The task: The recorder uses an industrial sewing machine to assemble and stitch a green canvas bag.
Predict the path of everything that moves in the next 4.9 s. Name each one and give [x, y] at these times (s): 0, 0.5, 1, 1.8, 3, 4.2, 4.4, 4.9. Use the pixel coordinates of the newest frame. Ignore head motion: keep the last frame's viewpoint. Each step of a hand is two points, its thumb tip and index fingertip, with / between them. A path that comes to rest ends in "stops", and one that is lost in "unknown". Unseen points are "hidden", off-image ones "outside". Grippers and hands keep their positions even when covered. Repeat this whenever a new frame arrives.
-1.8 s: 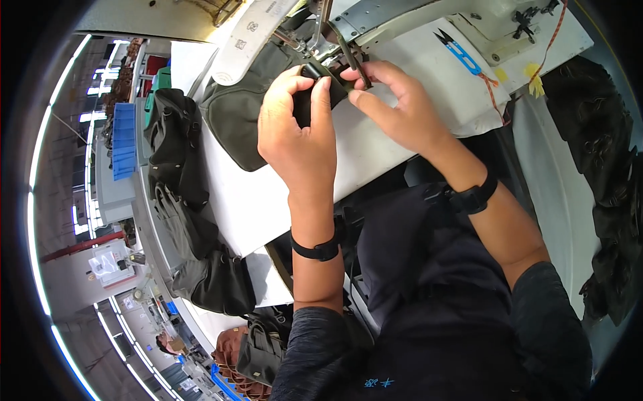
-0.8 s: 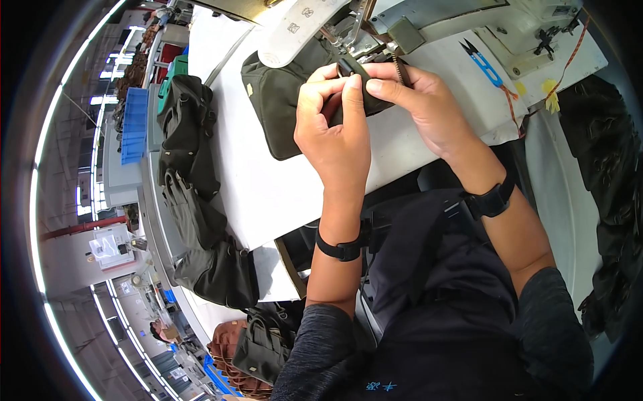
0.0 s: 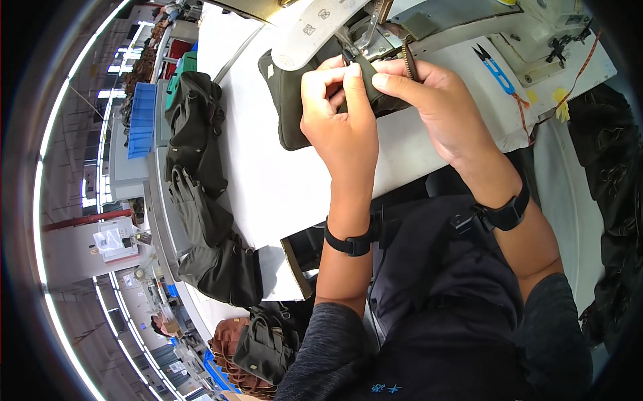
green canvas bag: [296, 92] [293, 94] [297, 89] [304, 84] [296, 73] [298, 84] [298, 81] [294, 88]
left hand: [356, 71]/[349, 74] [365, 104]/[361, 81] [380, 106]/[359, 72] [358, 115]/[368, 80] [342, 98]/[354, 70] [357, 110]/[366, 63] [359, 112]/[367, 65] [374, 141]/[372, 80]
right hand: [384, 78]/[371, 71] [387, 92]/[376, 86] [387, 79]/[369, 71] [385, 75]/[374, 85] [408, 32]/[392, 27] [391, 61]/[381, 50] [393, 63]/[381, 52] [391, 60]/[377, 48]

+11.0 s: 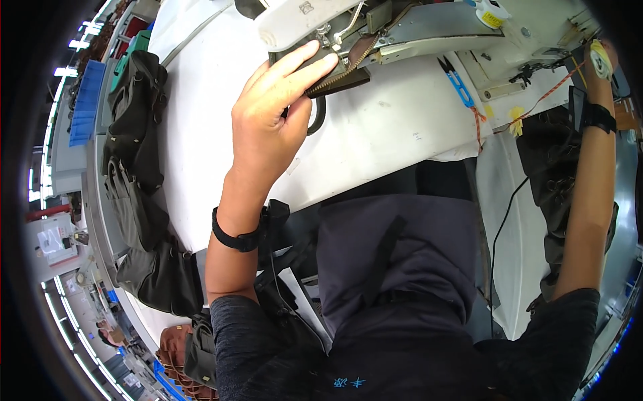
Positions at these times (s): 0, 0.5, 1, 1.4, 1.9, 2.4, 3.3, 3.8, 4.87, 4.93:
green canvas bag: [296, 55] [317, 63] [309, 39] [314, 44] [301, 44] [300, 46] [295, 46] [284, 44] [298, 46] [295, 44]
left hand: [297, 93]/[334, 62] [301, 98]/[332, 63] [305, 83]/[324, 50] [332, 80]/[333, 72] [327, 79]/[323, 71] [331, 80]/[329, 73] [323, 76]/[322, 74] [317, 78]/[319, 72] [281, 62]/[304, 29] [287, 57]/[308, 27]

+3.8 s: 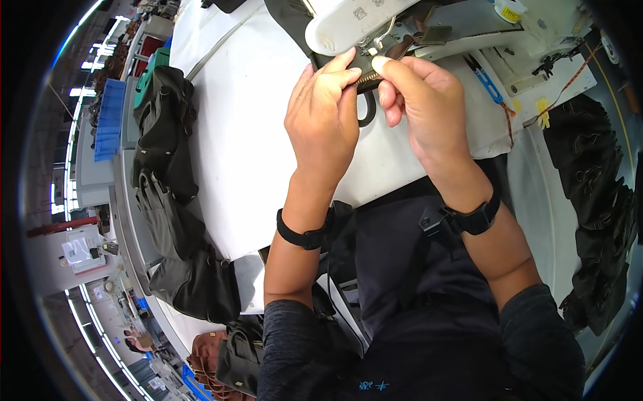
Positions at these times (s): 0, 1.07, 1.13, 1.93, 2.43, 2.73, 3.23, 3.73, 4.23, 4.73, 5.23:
green canvas bag: [316, 50] [327, 53] [323, 51] [298, 20] [227, 54] [246, 101] [274, 124] [258, 143] [258, 143] [258, 139] [217, 137]
blue thread snips: [485, 80] [485, 80] [485, 80] [485, 80] [485, 80] [485, 80] [486, 83] [398, 127] [353, 129] [357, 128] [478, 78]
left hand: [350, 83]/[353, 76] [311, 69]/[331, 36] [317, 65]/[335, 34] [323, 41]/[333, 15] [243, 84]/[254, 54] [250, 155]/[265, 110] [313, 183]/[329, 150] [316, 189]/[337, 161] [319, 191]/[335, 162] [309, 190]/[330, 164] [278, 159]/[274, 133]

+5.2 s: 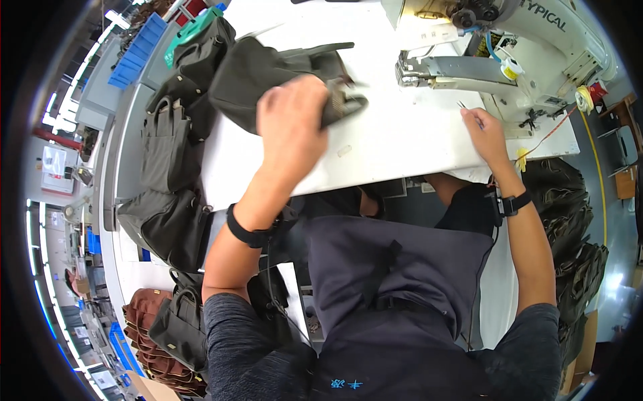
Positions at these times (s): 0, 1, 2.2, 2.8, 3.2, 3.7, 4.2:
green canvas bag: [276, 80] [297, 95] [301, 102] [300, 100] [297, 102] [308, 99] [319, 108]
left hand: [312, 118]/[322, 95] [207, 122]/[212, 114] [206, 140]/[216, 126] [222, 154]/[222, 135] [210, 154]/[212, 144] [248, 169]/[242, 108] [254, 167]/[268, 118]

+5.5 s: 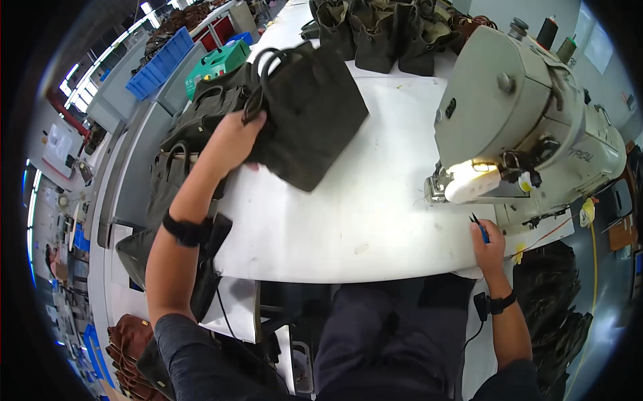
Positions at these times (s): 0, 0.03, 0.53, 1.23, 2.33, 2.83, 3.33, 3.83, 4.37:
green canvas bag: [306, 112] [302, 104] [287, 42] [287, 42] hidden hidden hidden hidden hidden
blue thread snips: [481, 230] [482, 230] [483, 228] [485, 224] [480, 216] stops
green canvas bag: [171, 180] [171, 180] [171, 180] [171, 180] [187, 194] [240, 211] [318, 249] [327, 255] [306, 226]
left hand: [263, 113]/[265, 126] [264, 102]/[265, 116] [279, 29]/[256, 34] [337, 154]/[309, 129] [170, 143]/[166, 152] [122, 157]/[137, 205] [220, 156]/[214, 206] [271, 276]/[239, 186] [267, 280]/[258, 250]
right hand: [472, 225]/[476, 224] [472, 225]/[476, 224] [484, 246]/[486, 241] [477, 218]/[477, 217] [477, 219]/[478, 210] stops

